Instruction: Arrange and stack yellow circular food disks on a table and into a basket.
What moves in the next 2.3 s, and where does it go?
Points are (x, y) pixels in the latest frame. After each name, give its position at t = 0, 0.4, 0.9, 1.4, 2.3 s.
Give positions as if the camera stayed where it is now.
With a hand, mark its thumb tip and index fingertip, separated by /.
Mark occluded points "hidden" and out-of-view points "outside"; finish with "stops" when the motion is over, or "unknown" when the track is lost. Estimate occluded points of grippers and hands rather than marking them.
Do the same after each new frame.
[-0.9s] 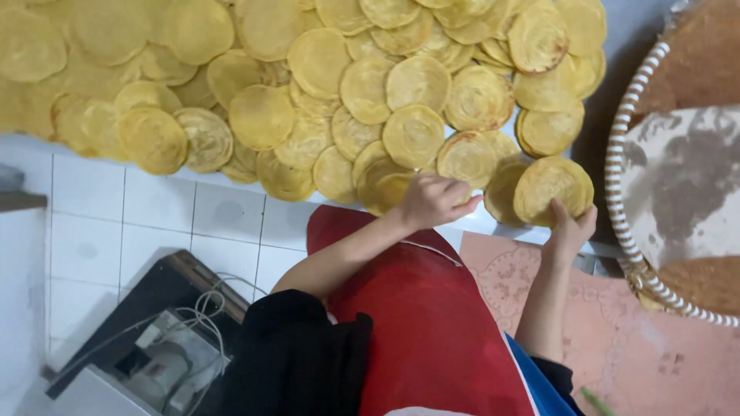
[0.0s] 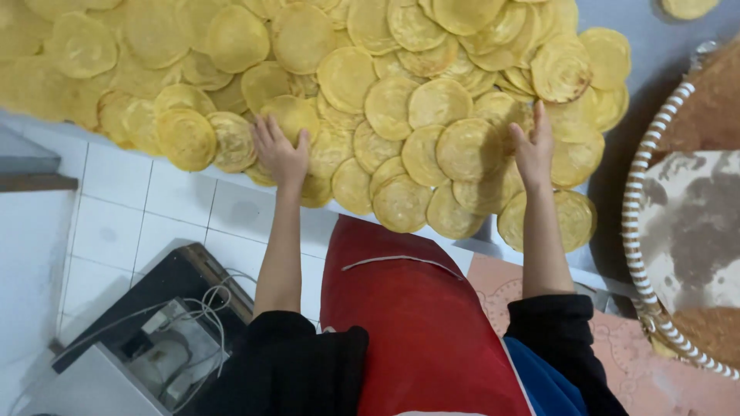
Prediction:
smooth yellow flatbread disk: (290, 121) (292, 131) (333, 127) (328, 132) (303, 126)
lightly browned yellow flatbread disk: (499, 118) (521, 110) (550, 109) (445, 62) (408, 52)
yellow flatbread disk: (467, 7) (467, 7) (467, 7) (467, 7) outside
left hand: (307, 130)/(275, 114) (285, 129)/(269, 124) (331, 121)/(322, 114) (330, 128)/(321, 122) (313, 121)/(306, 115)
right hand: (514, 127)/(539, 102) (520, 110)/(536, 95) (549, 108)/(559, 95) (447, 64)/(458, 20) outside

